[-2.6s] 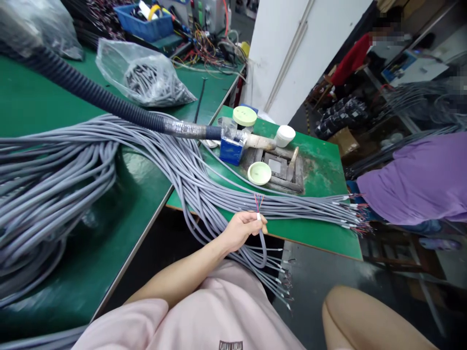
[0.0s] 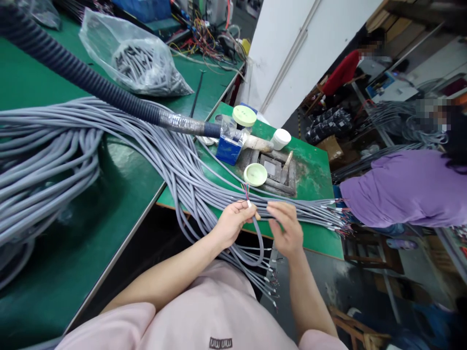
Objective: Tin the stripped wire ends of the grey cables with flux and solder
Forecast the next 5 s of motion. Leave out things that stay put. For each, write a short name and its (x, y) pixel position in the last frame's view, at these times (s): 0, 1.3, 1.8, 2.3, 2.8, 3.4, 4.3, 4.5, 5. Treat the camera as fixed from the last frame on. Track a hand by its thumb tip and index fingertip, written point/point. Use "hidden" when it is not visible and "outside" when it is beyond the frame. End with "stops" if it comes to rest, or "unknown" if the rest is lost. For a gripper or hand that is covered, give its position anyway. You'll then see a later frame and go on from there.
grey cable with stripped wire ends: (260, 236) (277, 198) (283, 191) (286, 178) (277, 173) (297, 218) (273, 276) stops
left hand: (259, 208)/(256, 212) (227, 183)/(227, 183) (227, 183)/(227, 184) (227, 184)/(228, 185) (227, 185)/(228, 185) (237, 194)/(240, 194) (277, 238)/(277, 241) (273, 235)/(275, 239) (271, 235)/(273, 238)
right hand: (272, 219)/(265, 210) (262, 167)/(260, 170) (272, 162)/(269, 165) (287, 154)/(283, 157) (281, 152)/(279, 157) (287, 194)/(283, 184) (267, 262)/(273, 251) (266, 262)/(267, 255) (265, 263)/(265, 258)

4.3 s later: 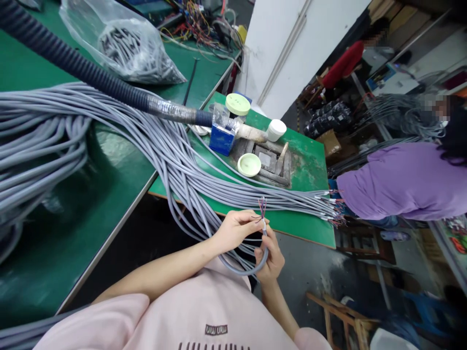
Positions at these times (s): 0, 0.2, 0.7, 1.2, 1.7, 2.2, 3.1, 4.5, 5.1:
grey cable with stripped wire ends: (263, 261) (261, 259) (260, 259) (260, 258) (261, 259) (257, 260) (256, 254) (255, 254) (258, 246)
left hand: (267, 224)/(267, 227) (264, 222)/(266, 226) (261, 221)/(264, 225) (261, 223)/(262, 225) (264, 225)/(265, 222) (265, 219)/(256, 219) (261, 210)/(258, 216) stops
right hand: (258, 249)/(263, 237) (256, 248)/(257, 241) (256, 249)/(255, 242) (266, 250)/(262, 241) (263, 241)/(258, 243) (259, 241)/(254, 244) (261, 234)/(255, 239) (260, 234)/(255, 239) (255, 221)/(260, 208)

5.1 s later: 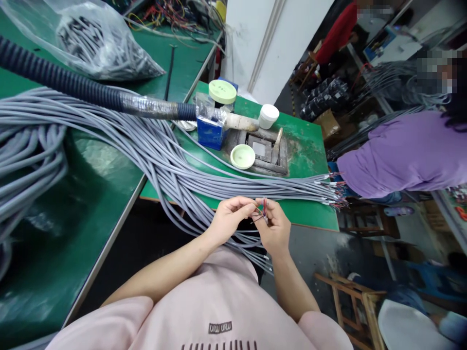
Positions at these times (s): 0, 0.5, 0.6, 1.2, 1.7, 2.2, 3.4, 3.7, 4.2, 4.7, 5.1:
grey cable with stripped wire ends: (257, 240) (257, 233) (258, 232) (263, 195) (264, 193) (268, 180) (272, 191) (263, 218) (250, 234) (251, 241) (253, 256)
left hand: (257, 206)/(257, 207) (262, 203)/(262, 204) (260, 200)/(260, 199) (234, 186)/(235, 182) (233, 186)/(235, 183) (233, 185)/(235, 183) (233, 185)/(235, 184) (241, 189)/(244, 186) (259, 201)/(257, 203) (269, 223)/(260, 230) (256, 213)/(256, 205)
right hand: (252, 214)/(256, 201) (265, 207)/(264, 207) (267, 201)/(266, 204) (246, 155)/(248, 161) (245, 155)/(247, 159) (268, 145)/(269, 151) (267, 151)/(268, 152) (257, 179)/(260, 161) (252, 200)/(250, 176) (255, 233)/(253, 235) (266, 255)/(266, 267)

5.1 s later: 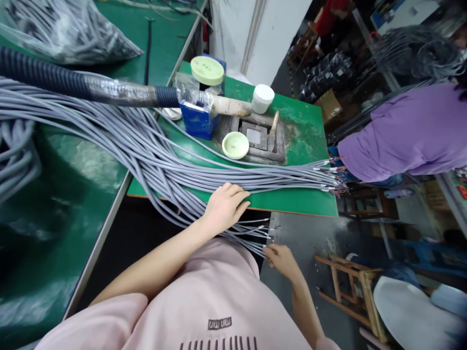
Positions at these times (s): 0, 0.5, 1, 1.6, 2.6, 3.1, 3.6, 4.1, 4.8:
grey cable with stripped wire ends: hidden (286, 200) (299, 204) (261, 230) (258, 229) (257, 228) (257, 227) (255, 228) (252, 227)
left hand: (251, 204)/(252, 196) (256, 208)/(251, 208) (268, 209)/(268, 202) (261, 209)/(259, 209) (248, 202)/(245, 208) (244, 210)/(244, 210) (244, 210)/(244, 212) (242, 206)/(239, 209) (256, 204)/(252, 204)
right hand: (265, 244)/(265, 256) (255, 218)/(249, 216) (290, 212)/(280, 205) (254, 235)/(246, 232) (251, 228)/(240, 228) (248, 227)/(238, 228) (249, 226)/(239, 227) (247, 226)/(238, 227) (250, 206)/(245, 197)

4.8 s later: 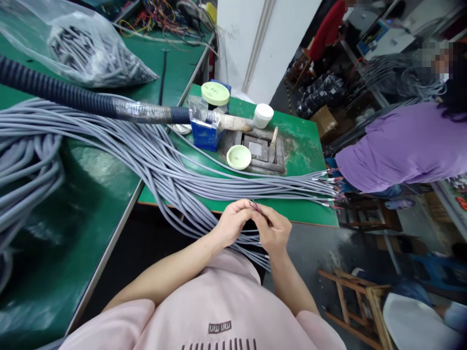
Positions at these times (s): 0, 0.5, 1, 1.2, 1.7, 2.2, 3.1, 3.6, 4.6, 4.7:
grey cable with stripped wire ends: (255, 233) (256, 230) (267, 215) (274, 203) (273, 202) (284, 189) (281, 187) (282, 187) (283, 201) (280, 208)
left hand: (259, 211)/(254, 212) (254, 200)/(252, 203) (242, 192)/(241, 194) (233, 189)/(236, 189) (234, 191)/(238, 191) (233, 190)/(237, 190) (233, 190)/(236, 191) (233, 190)/(236, 191) (234, 189)/(238, 189) (240, 189)/(242, 187)
right hand: (253, 213)/(249, 205) (260, 201)/(257, 204) (253, 166)/(255, 175) (247, 153)/(252, 161) (240, 155)/(244, 160) (256, 143)/(258, 148) (261, 145)/(262, 145) (261, 143)/(263, 144) (268, 159)/(275, 168) (268, 167)/(272, 176)

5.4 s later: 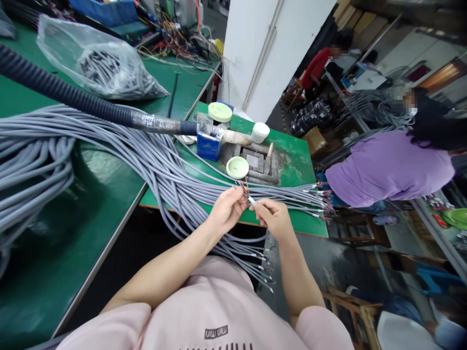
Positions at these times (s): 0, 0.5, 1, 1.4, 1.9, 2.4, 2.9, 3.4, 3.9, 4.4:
grey cable with stripped wire ends: (264, 233) (260, 238) (262, 240) (262, 239) (256, 239) (299, 223) (292, 219) (284, 221) (288, 186) (274, 181)
left hand: (248, 190)/(246, 195) (248, 199)/(254, 200) (261, 217)/(266, 219) (262, 218)/(265, 220) (244, 207)/(250, 211) (254, 213)/(258, 209) (250, 206)/(253, 193) (254, 200)/(261, 201) (221, 184)/(221, 177) (218, 183)/(220, 182)
right hand: (254, 205)/(250, 210) (255, 208)/(250, 211) (262, 212)/(261, 209) (263, 205)/(261, 209) (260, 224)/(252, 216) (287, 210)/(280, 197) (285, 198)/(275, 192) (270, 202)/(261, 196) (264, 161)/(257, 162) (244, 156)/(241, 160)

